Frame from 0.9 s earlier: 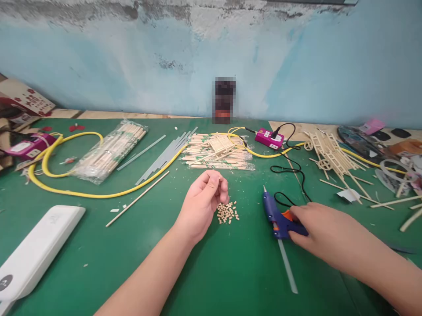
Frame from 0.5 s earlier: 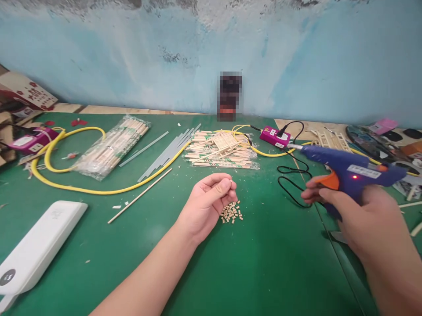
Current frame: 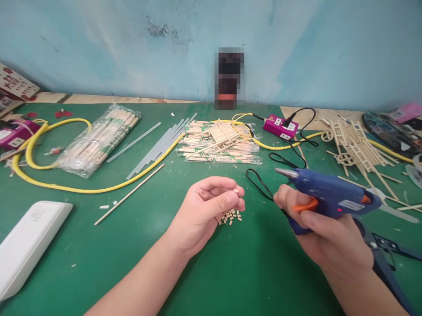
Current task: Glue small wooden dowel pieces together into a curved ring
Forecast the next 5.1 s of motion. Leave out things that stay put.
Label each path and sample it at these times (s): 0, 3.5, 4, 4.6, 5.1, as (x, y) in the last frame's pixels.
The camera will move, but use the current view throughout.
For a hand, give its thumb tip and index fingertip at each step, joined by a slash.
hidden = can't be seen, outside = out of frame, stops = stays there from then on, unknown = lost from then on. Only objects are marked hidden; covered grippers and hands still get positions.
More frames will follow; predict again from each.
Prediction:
blue hot glue gun: (328, 194) hidden hidden (314, 202) (293, 215)
small wooden dowel piece: (236, 190) (241, 198) (241, 196) (156, 146) (171, 157)
left hand: (242, 195)/(234, 188) (242, 196)/(240, 202) (242, 196)/(240, 199) (162, 144)/(156, 150) (179, 159)/(179, 158)

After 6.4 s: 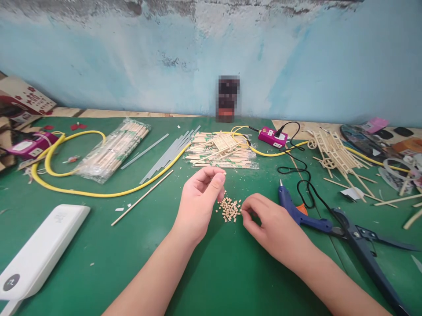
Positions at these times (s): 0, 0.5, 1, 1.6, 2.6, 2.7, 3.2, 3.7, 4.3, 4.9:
small wooden dowel piece: (224, 172) (248, 192) (252, 196) (253, 197) stops
left hand: (227, 172)/(225, 176) (247, 189)/(250, 195) (251, 193)/(255, 199) (252, 195)/(256, 200) (251, 199)/(256, 201) (251, 199)/(256, 201) (251, 202)/(256, 201) (250, 202)/(256, 201) (251, 199)/(257, 201) (251, 203)/(258, 201)
right hand: (248, 210)/(245, 217) (257, 200)/(257, 198) (258, 205)/(260, 199) (255, 205)/(257, 198) (257, 208)/(258, 202) (257, 208)/(259, 202) (258, 208)/(259, 203) (257, 209)/(259, 202) (258, 209)/(258, 197) (258, 208)/(257, 201)

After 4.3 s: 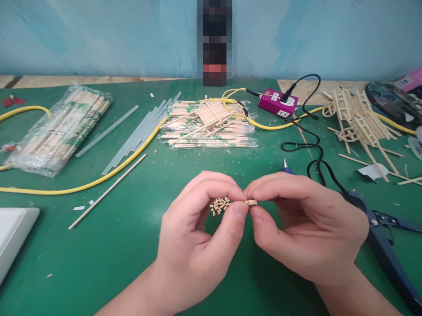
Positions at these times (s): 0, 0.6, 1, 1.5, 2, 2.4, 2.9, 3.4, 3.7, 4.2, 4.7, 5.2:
right hand: (253, 212)/(253, 203) (253, 210)/(252, 210) (253, 209)/(250, 211) (254, 211)/(251, 213) (253, 212)/(250, 212) (251, 210)/(250, 211) (253, 212)/(251, 211) (252, 211)/(250, 211) (252, 213)/(251, 203) (251, 211)/(250, 210) stops

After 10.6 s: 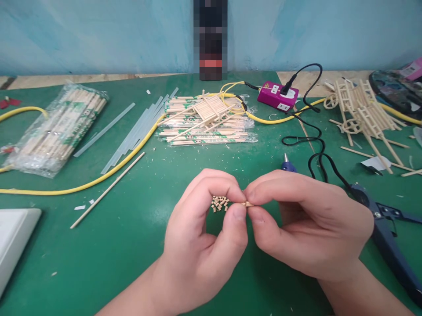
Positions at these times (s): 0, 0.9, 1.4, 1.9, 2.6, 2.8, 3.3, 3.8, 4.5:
left hand: (240, 205)/(248, 206) (244, 208)/(250, 207) (244, 206)/(254, 208) (242, 205)/(254, 207) (242, 210)/(254, 197) (246, 210)/(258, 199) (246, 213)/(263, 208) (243, 213)/(254, 213) (246, 217)/(261, 205)
right hand: (253, 206)/(251, 211) (255, 205)/(251, 214) (256, 205)/(252, 216) (255, 207)/(252, 212) (256, 206)/(255, 209) (258, 204)/(258, 209) (262, 207)/(260, 211) (257, 210)/(257, 216) (256, 207)/(257, 214)

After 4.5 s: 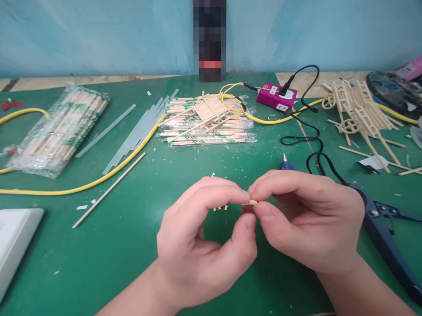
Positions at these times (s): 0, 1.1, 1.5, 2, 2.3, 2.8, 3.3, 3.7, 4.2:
small wooden dowel piece: (246, 204) (246, 203) (251, 208) (253, 195) (248, 201) (249, 202) (246, 203) (247, 202) (246, 191)
small wooden dowel piece: (253, 202) (254, 203) (255, 207) (261, 194) (255, 201) (252, 202) (253, 201) (251, 203) (249, 191)
left hand: (246, 214)/(259, 202) (245, 213)/(259, 197) (244, 209)/(258, 212) (242, 207)/(261, 187) (246, 207)/(262, 201) (243, 206)/(259, 205) (243, 210)/(258, 198) (238, 208)/(255, 204) (241, 197)/(252, 193)
right hand: (255, 204)/(256, 211) (257, 204)/(257, 210) (256, 210)/(255, 216) (257, 195)/(262, 204) (254, 202)/(260, 211) (251, 204)/(254, 210) (253, 203)/(255, 209) (252, 205)/(254, 212) (248, 192)/(249, 196)

